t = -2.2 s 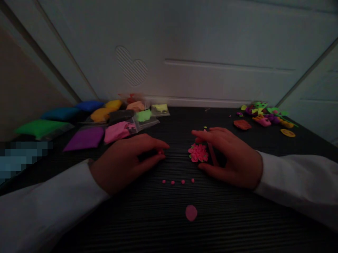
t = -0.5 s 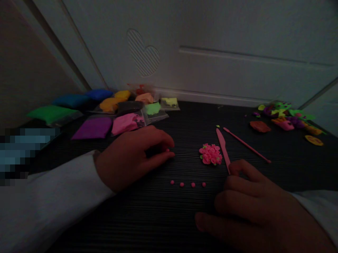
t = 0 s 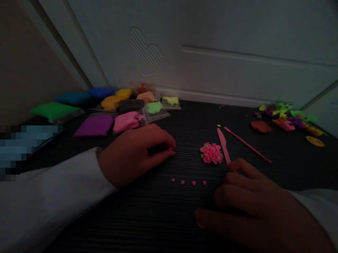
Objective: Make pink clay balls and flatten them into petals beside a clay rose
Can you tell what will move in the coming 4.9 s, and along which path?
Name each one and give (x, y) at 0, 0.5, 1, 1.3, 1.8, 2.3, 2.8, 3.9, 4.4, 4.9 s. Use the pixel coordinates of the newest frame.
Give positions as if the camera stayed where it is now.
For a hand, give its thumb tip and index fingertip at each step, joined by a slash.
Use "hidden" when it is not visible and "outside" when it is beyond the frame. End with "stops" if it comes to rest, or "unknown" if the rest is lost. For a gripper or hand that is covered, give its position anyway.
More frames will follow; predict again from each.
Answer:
right hand: (218, 250)/(196, 218) (219, 247)/(202, 218) (220, 247)/(203, 220) (220, 242)/(207, 223) (228, 247)/(216, 230) (216, 233)/(202, 226) (217, 229)/(199, 220) (218, 249)/(201, 215) (222, 242)/(211, 222) (225, 245)/(213, 225)

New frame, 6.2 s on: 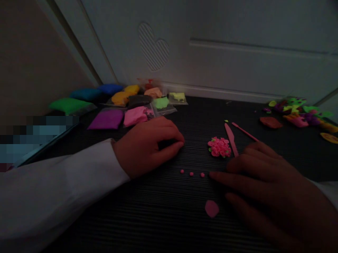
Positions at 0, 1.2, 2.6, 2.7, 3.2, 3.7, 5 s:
small pink clay piece: (212, 175) (220, 178) (222, 213) (221, 214) (221, 211) (221, 206) (223, 215)
right hand: (229, 195)/(211, 180) (231, 184)/(222, 183) (248, 238)/(224, 215) (247, 237)/(222, 215) (245, 241)/(220, 211) (245, 240)/(220, 203) (248, 250)/(222, 217)

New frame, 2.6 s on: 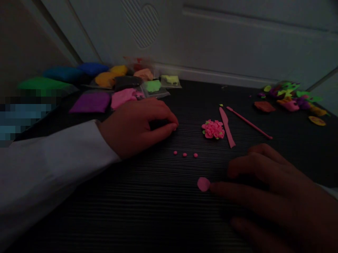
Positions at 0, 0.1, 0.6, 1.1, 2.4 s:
right hand: (235, 207)/(214, 190) (234, 206)/(212, 189) (232, 210)/(211, 186) (232, 209)/(211, 180) (234, 217)/(212, 191)

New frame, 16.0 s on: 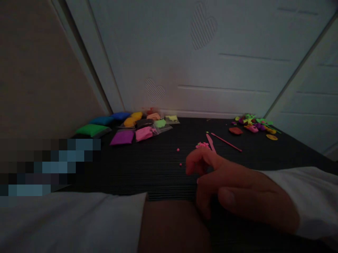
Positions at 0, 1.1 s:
right hand: (215, 195)/(209, 215) (235, 192)/(218, 181)

